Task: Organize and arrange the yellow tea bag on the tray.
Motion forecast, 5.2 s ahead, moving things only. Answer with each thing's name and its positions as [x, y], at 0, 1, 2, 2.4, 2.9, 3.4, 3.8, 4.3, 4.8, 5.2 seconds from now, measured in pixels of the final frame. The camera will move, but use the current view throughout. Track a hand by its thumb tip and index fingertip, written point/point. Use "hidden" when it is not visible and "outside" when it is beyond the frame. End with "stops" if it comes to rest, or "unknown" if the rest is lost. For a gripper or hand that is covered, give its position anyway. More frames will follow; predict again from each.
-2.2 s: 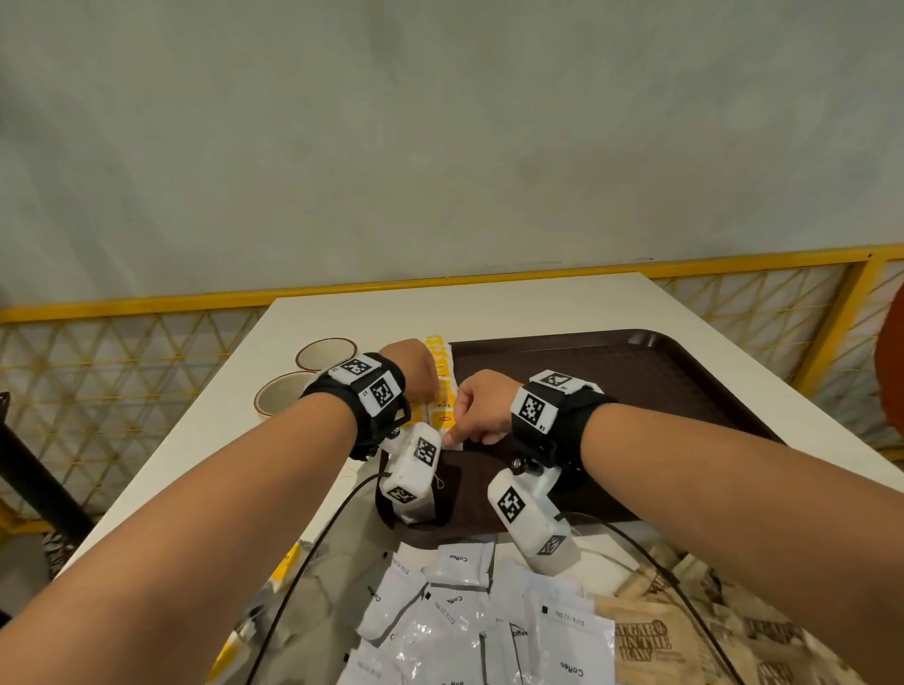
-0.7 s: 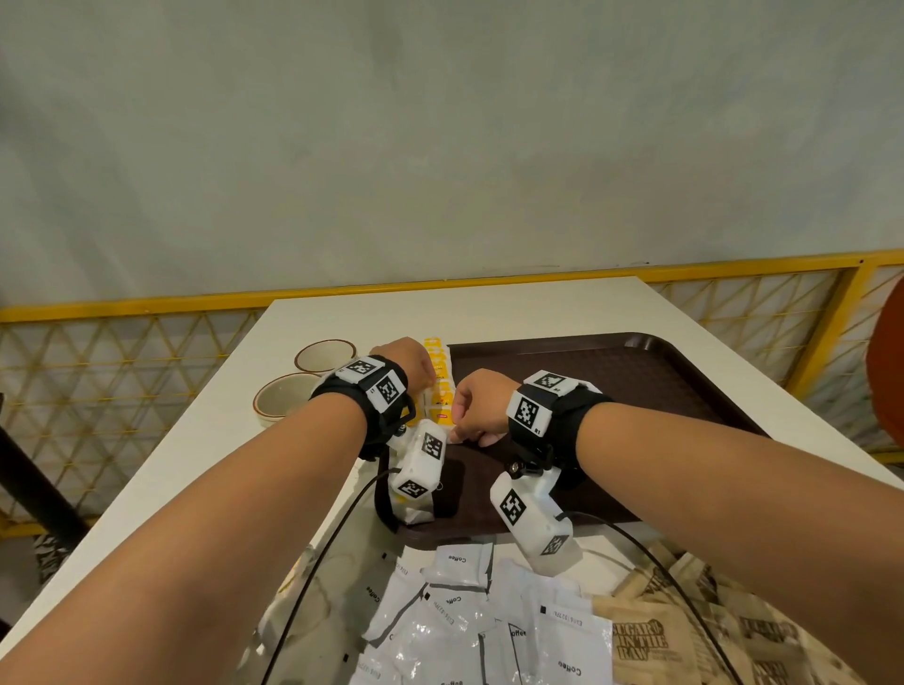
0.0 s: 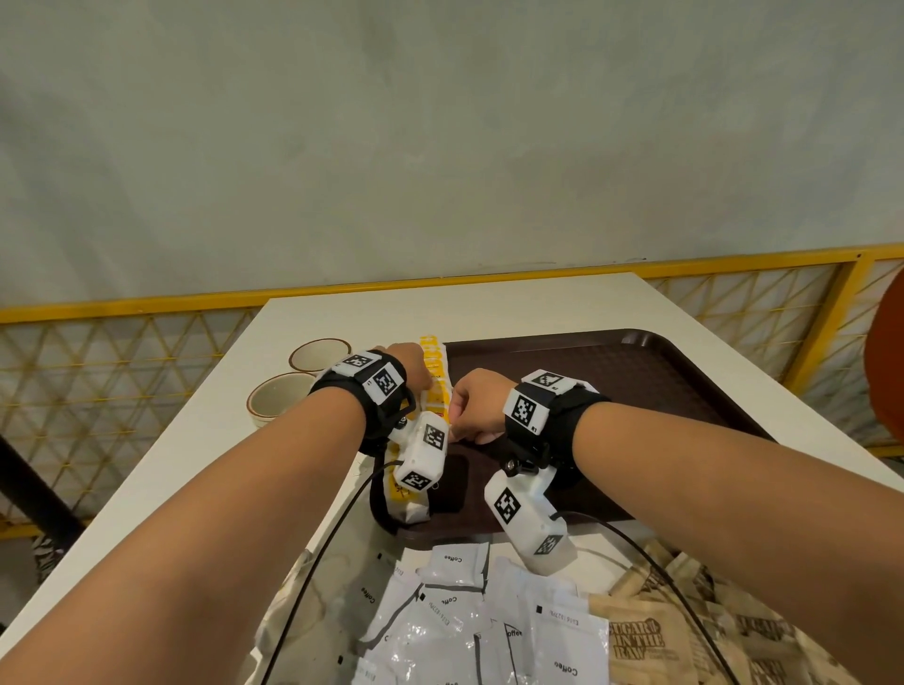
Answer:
left hand: [428, 375]/[412, 376] [417, 387]/[400, 384] [427, 367]/[416, 369] [425, 367]/[415, 368] [427, 364]/[415, 367] [425, 363]/[417, 367] [427, 372]/[409, 368] [434, 374]/[417, 371] [431, 362]/[418, 358] [434, 367]/[421, 367]
right hand: [449, 436]/[456, 431] [458, 403]/[450, 393] [459, 396]/[450, 385] [462, 386]/[447, 373] [460, 385]/[440, 369] [448, 388]/[444, 383] [457, 390]/[447, 380] [457, 388]/[445, 374] [440, 387]/[452, 392] [435, 423]/[461, 402]

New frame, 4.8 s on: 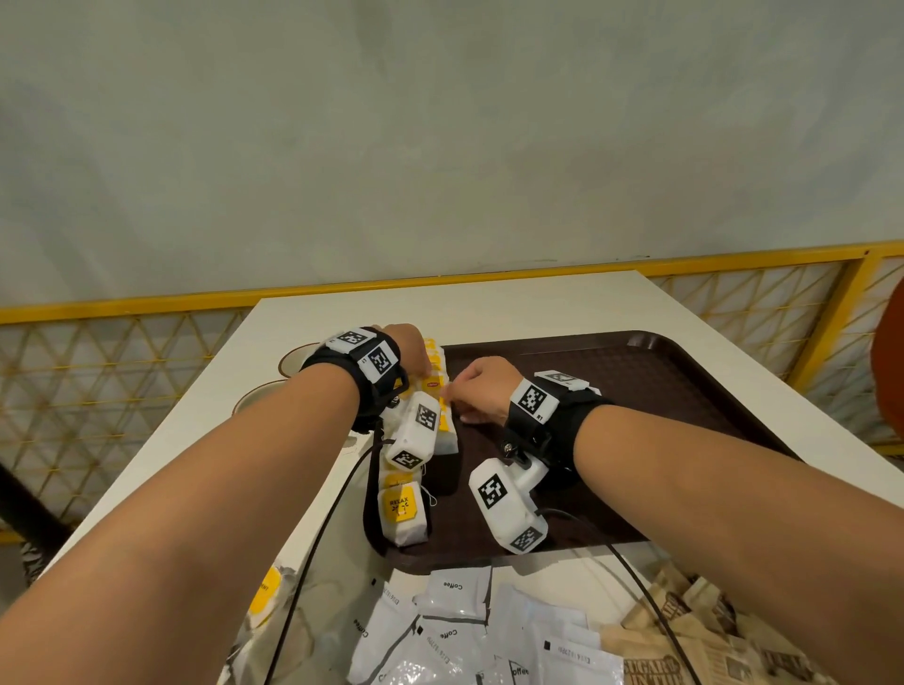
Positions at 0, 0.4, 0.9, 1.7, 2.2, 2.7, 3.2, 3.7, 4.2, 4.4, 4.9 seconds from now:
left hand: [428, 367]/[415, 363] [431, 372]/[418, 372] [422, 382]/[409, 379] [420, 374]/[405, 375] [419, 373]/[407, 374] [422, 390]/[402, 386] [412, 355]/[399, 350] [415, 404]/[414, 396] [415, 398]/[398, 393] [423, 388]/[401, 376] [426, 401]/[402, 387]
right hand: [438, 395]/[451, 401] [433, 433]/[460, 412] [431, 425]/[452, 403] [442, 451]/[452, 419] [438, 447]/[450, 421] [439, 445]/[449, 429] [451, 386]/[446, 384] [451, 401]/[445, 395] [454, 414]/[441, 400] [453, 415]/[440, 401] [441, 444]/[457, 429]

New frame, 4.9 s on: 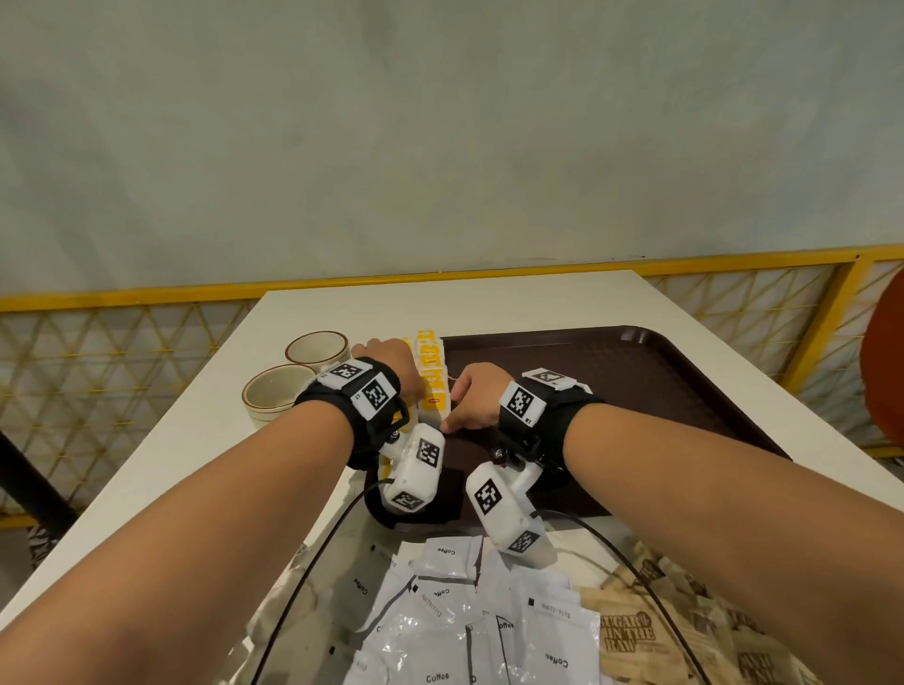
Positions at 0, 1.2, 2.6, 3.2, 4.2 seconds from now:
bunch of yellow-tagged tea bags: hidden hidden [211, 604] [355, 450] [488, 468]
left hand: [425, 387]/[402, 373] [351, 372]/[375, 357] [187, 562]/[188, 541] [297, 424]/[285, 410] [442, 469]/[450, 469]
right hand: [438, 427]/[454, 413] [383, 407]/[365, 396] [200, 626]/[211, 550] [394, 430]/[376, 443] [481, 452]/[451, 440]

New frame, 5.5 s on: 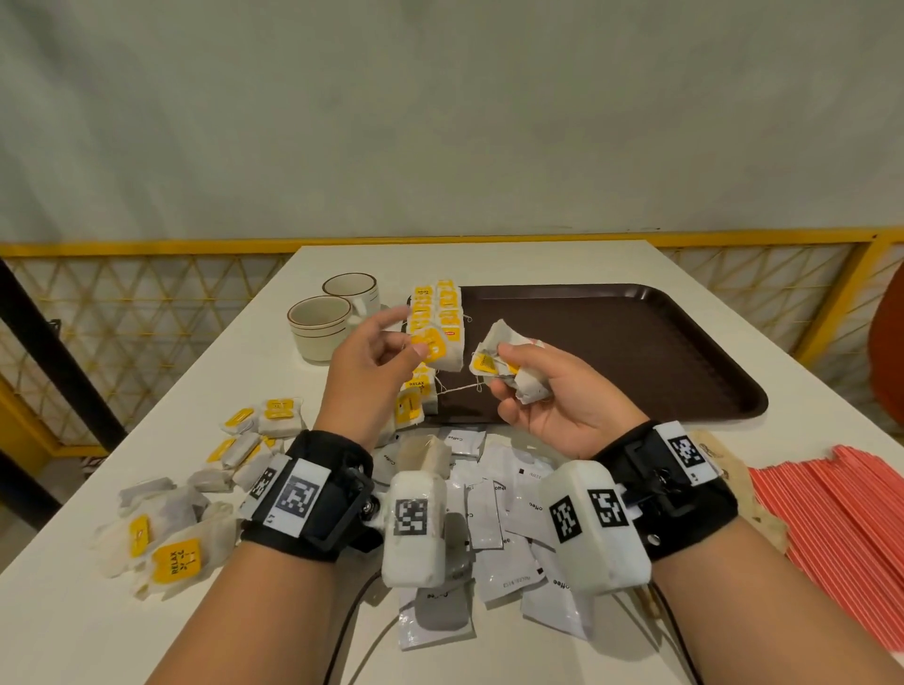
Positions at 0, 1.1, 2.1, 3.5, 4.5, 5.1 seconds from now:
tea bag with yellow tag: [436, 349] [435, 368] [444, 364] [462, 371] [437, 342] [456, 328]
tea bag with yellow tag: hidden [484, 388] [473, 371] [467, 391] [435, 343] hidden
tea bag with yellow tag: hidden [494, 450] [494, 450] [494, 450] [503, 362] [464, 362]
left hand: [421, 340]/[416, 310] [425, 347]/[424, 345] [434, 345]/[427, 339] [457, 365]/[455, 353] [429, 328]/[423, 316] [454, 339]/[457, 331]
right hand: [496, 350]/[494, 347] [477, 385]/[459, 377] [489, 366]/[486, 350] [473, 389]/[473, 350] [508, 347]/[508, 341] [467, 360]/[460, 346]

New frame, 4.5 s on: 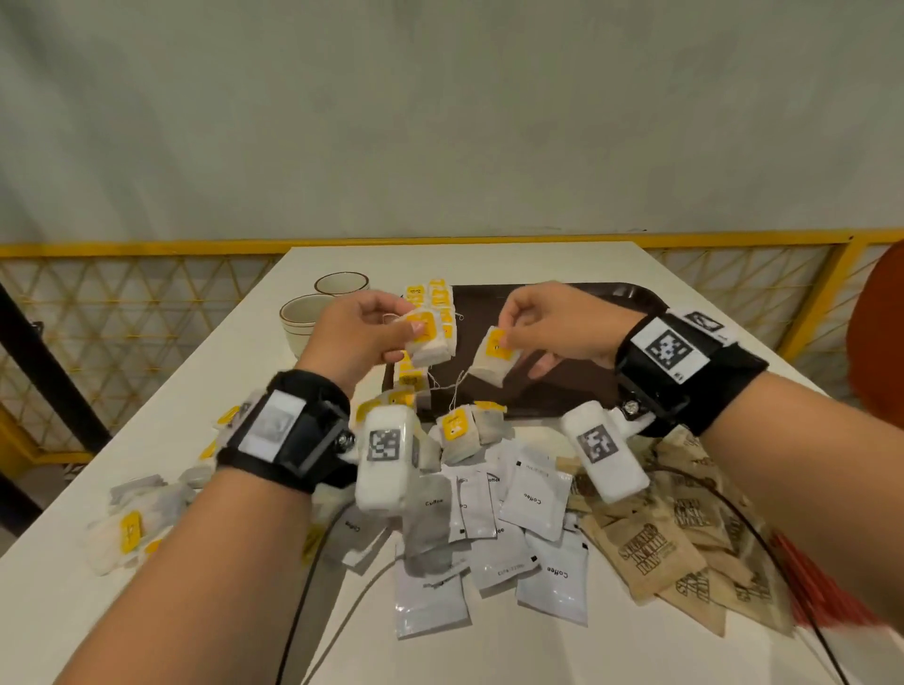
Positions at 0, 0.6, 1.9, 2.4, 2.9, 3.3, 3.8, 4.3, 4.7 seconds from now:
tea bag with yellow tag: [431, 335] [448, 324] [445, 331] [446, 333] [446, 333] [446, 333] [446, 333] [446, 333] hidden
tea bag with yellow tag: [496, 354] [457, 357] [451, 362] stops
left hand: [422, 323]/[416, 312] [446, 336]/[449, 328] [441, 326]/[427, 329] [438, 324]/[421, 319] [434, 327]/[420, 325] [436, 329]/[413, 331] [443, 322]/[418, 324] [439, 330]/[427, 326] [446, 342]/[433, 343]
right hand: [500, 342]/[500, 336] [460, 356]/[453, 342] [462, 339]/[462, 332] [469, 343]/[466, 337] [455, 341]/[458, 337] [457, 352]/[460, 339] [459, 353]/[462, 341] [470, 334]/[463, 346] [454, 366]/[462, 351]

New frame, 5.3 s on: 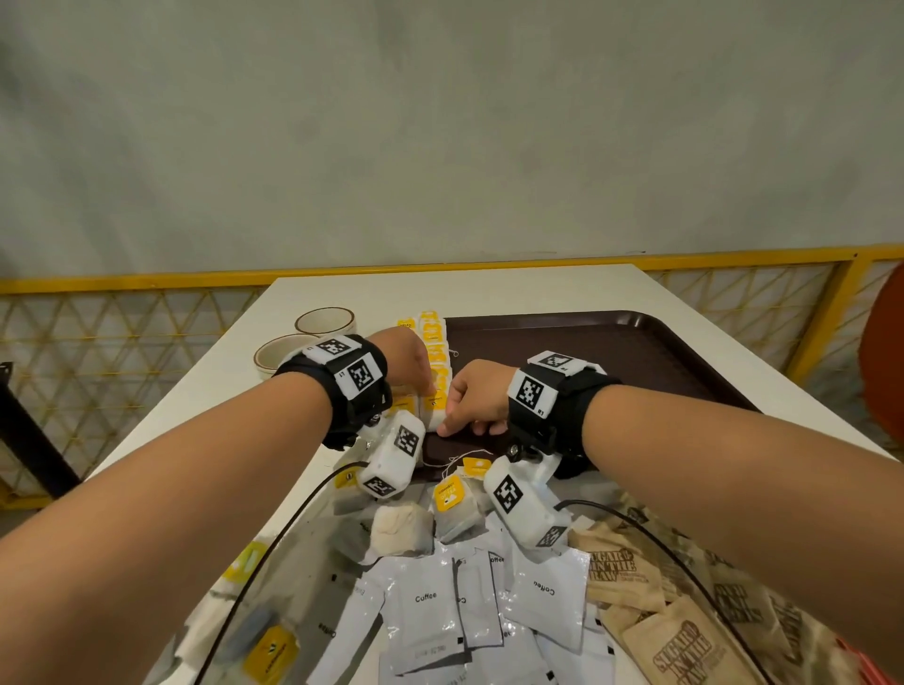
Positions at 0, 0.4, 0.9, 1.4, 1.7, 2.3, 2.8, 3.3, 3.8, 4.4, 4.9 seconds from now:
tea bag with yellow tag: [455, 506] [455, 506] [457, 505] [458, 510] [447, 502] [434, 417] [441, 430] [450, 418] [432, 401] [432, 389] [432, 389]
tea bag with yellow tag: [477, 473] [477, 473] [483, 478] [526, 433] [533, 441] [511, 406] [519, 439] [507, 404] [452, 424] [437, 432] [432, 435]
left hand: [436, 388]/[428, 384] [422, 428]/[421, 428] [466, 493]/[462, 466] [471, 526]/[495, 496] [469, 494]/[464, 484] [428, 408]/[449, 392] [430, 418]/[456, 401] [439, 407]/[457, 389] [433, 399]/[449, 385] [416, 411]/[412, 417] [390, 472]/[397, 441]
right hand: [437, 431]/[453, 419] [472, 453]/[466, 436] [480, 476]/[486, 459] [536, 441]/[490, 416] [547, 455]/[518, 425] [518, 413]/[523, 402] [527, 444]/[506, 425] [507, 396]/[506, 377] [453, 423]/[446, 404] [440, 432]/[442, 406] [433, 463]/[442, 442]

